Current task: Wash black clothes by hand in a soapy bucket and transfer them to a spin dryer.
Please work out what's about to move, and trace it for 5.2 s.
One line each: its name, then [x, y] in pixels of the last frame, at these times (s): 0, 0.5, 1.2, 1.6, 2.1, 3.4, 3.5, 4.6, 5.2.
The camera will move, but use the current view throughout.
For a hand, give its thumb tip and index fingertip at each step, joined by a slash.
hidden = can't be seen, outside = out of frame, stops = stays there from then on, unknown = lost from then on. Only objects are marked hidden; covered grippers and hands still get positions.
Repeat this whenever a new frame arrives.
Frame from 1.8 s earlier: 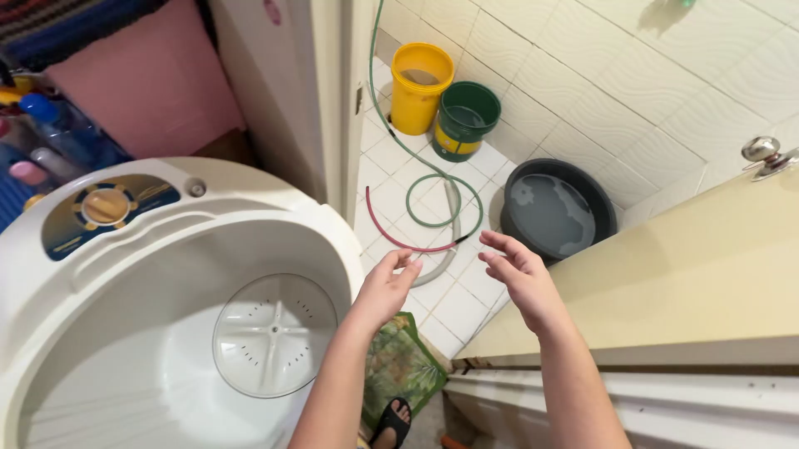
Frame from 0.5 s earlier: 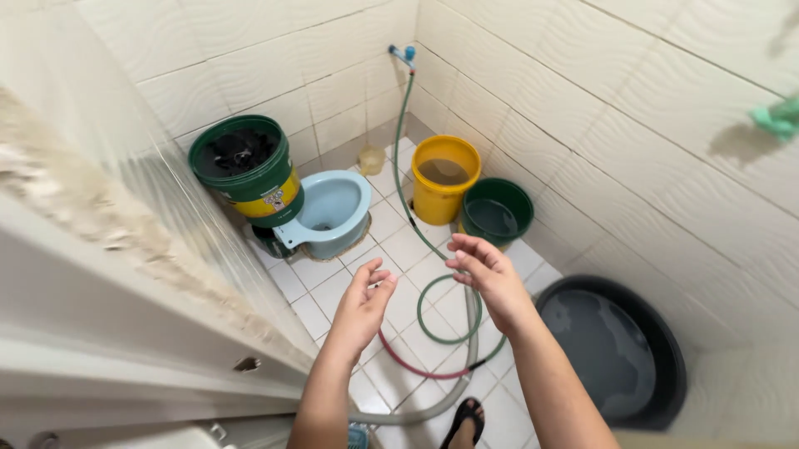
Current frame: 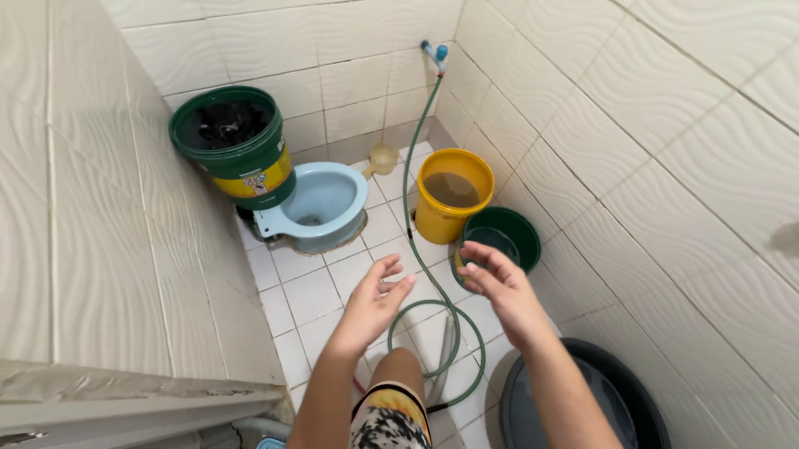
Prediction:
black garment: hidden hidden hidden hidden [244, 141] [199, 74] [211, 91] [232, 110] [176, 59]
left hand: [414, 279]/[401, 257] [365, 170]/[356, 166] [242, 116]/[232, 121] [216, 117]/[211, 131] [245, 144]/[241, 149] [193, 82]/[182, 83] [200, 96]/[186, 90] [209, 73]/[204, 75] [134, 7]/[133, 8]
right hand: [472, 267]/[466, 247] [421, 162]/[414, 145] [298, 87]/[291, 81] [261, 94]/[256, 98] [259, 139]/[243, 139] [208, 67]/[194, 56] [217, 82]/[217, 79] [259, 135]/[244, 125] [195, 58]/[195, 56]

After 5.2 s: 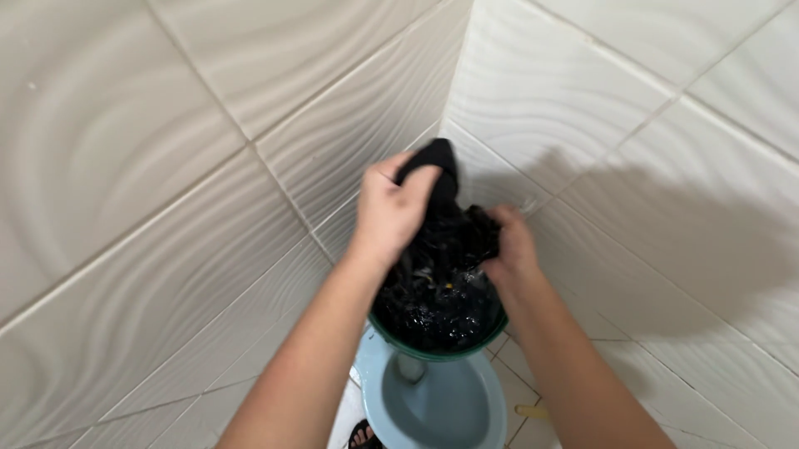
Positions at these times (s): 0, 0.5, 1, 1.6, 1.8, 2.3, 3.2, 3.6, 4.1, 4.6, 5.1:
black garment: [439, 224] [424, 286] [425, 290] [485, 165] [491, 189] [466, 235] [447, 244] [463, 250] [449, 253] [472, 223] [454, 248]
left hand: [439, 171]/[442, 165] [408, 303]/[390, 270] [414, 326]/[404, 304] [471, 247]/[438, 204] [429, 195]/[424, 190] [435, 208]/[455, 210] [412, 201]/[444, 202] [436, 230]/[462, 224] [395, 225]/[415, 209] [423, 172]/[468, 190] [496, 217]/[486, 218]
right hand: [489, 211]/[494, 206] [447, 297]/[448, 277] [451, 283]/[452, 278] [578, 104]/[625, 81] [684, 175]/[722, 149] [521, 232]/[461, 222] [506, 241]/[456, 243] [533, 237]/[463, 230] [510, 236]/[476, 230] [521, 210]/[521, 191] [414, 321]/[417, 301]

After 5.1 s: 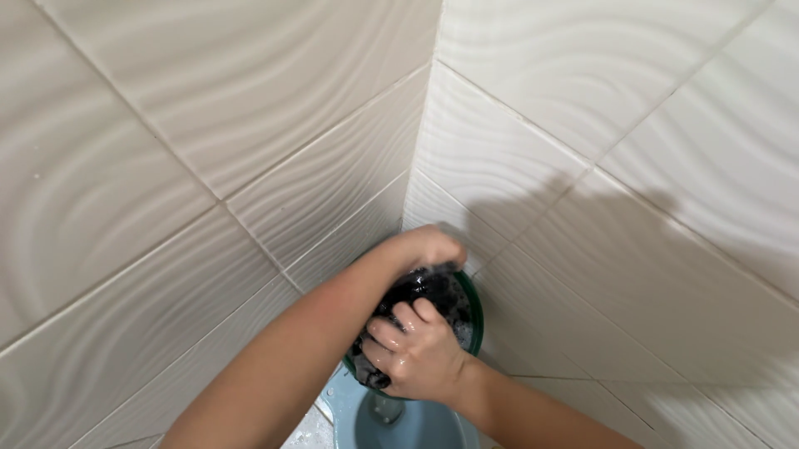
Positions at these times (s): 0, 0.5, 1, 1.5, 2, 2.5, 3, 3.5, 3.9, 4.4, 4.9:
black garment: [418, 293] [422, 297] outside outside outside hidden hidden hidden hidden hidden hidden
small yellow wrapper: [419, 363] [419, 363] [419, 363] [419, 363] [419, 363] [419, 363] [419, 363] [419, 363] [411, 357] [400, 350] [390, 343]
left hand: [460, 263]/[452, 263] [436, 245]/[415, 241] outside unknown
right hand: [373, 365]/[376, 346] [374, 373]/[360, 357] [206, 406]/[178, 421] unknown

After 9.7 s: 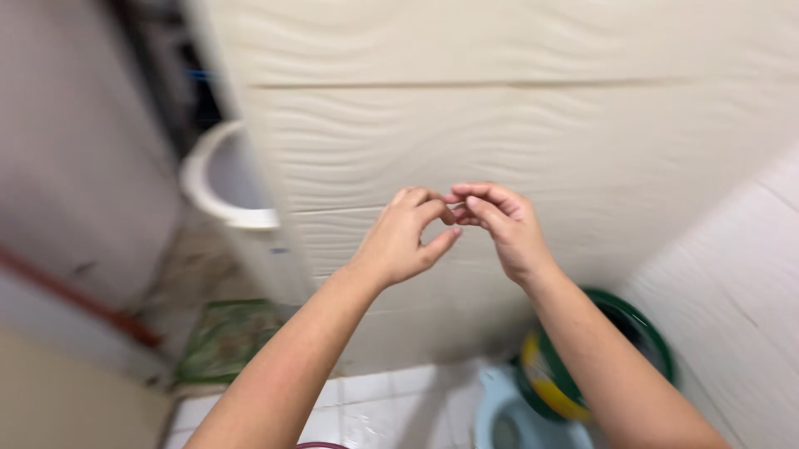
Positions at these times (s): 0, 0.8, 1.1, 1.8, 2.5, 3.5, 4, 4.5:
black garment with white label and stripes: hidden hidden hidden [605, 399] [634, 365] [627, 356] [644, 368] [646, 360]
left hand: [456, 236]/[447, 226] [611, 315]/[606, 314] [593, 332]/[589, 330] [619, 371]/[619, 353] [659, 323]/[665, 306] [661, 268]/[691, 298] [693, 296]/[696, 300] [689, 285]/[699, 309]
right hand: [474, 195]/[458, 186] [678, 331]/[667, 328] [648, 387]/[641, 383] [697, 349]/[694, 351] [786, 368]/[766, 369] [717, 326]/[683, 309] [741, 350]/[687, 328] [711, 315]/[715, 315]

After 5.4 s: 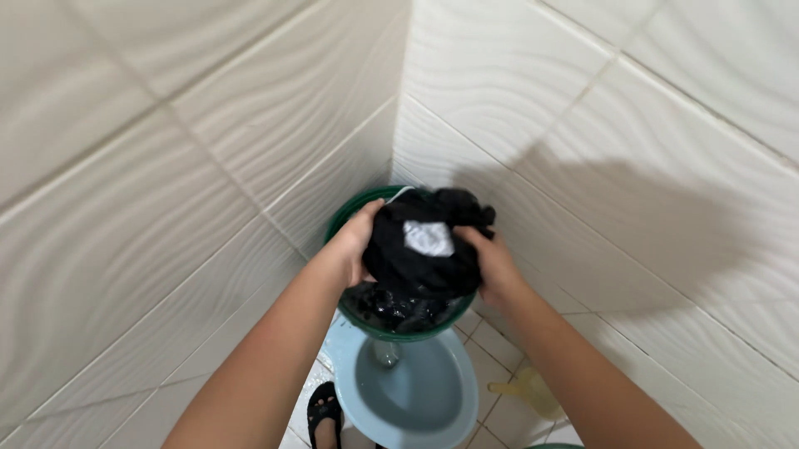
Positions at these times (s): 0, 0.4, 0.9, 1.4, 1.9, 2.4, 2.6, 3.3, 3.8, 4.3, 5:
black garment with white label and stripes: [424, 246] [425, 278] [271, 244] [229, 168] [247, 170] [247, 170] hidden hidden hidden hidden hidden
black garment: hidden hidden hidden hidden hidden hidden hidden hidden [545, 337] [531, 308] [611, 269]
left hand: [382, 203]/[400, 227] [363, 200]/[397, 229] [122, 184]/[172, 214] [26, 125]/[80, 153] [49, 115]/[113, 136] [148, 131]/[203, 160] [264, 142]/[318, 170] [534, 238]/[531, 262] [516, 268]/[514, 292] [505, 311]/[534, 293] [597, 238]/[624, 222]
right hand: [455, 231]/[449, 228] [440, 224]/[418, 230] [219, 191]/[204, 212] [149, 134]/[149, 139] [155, 117]/[202, 132] [175, 135]/[207, 143] [282, 157]/[313, 156] [563, 304]/[562, 306] [525, 359]/[524, 341] [545, 307]/[540, 316] [648, 309]/[625, 309]

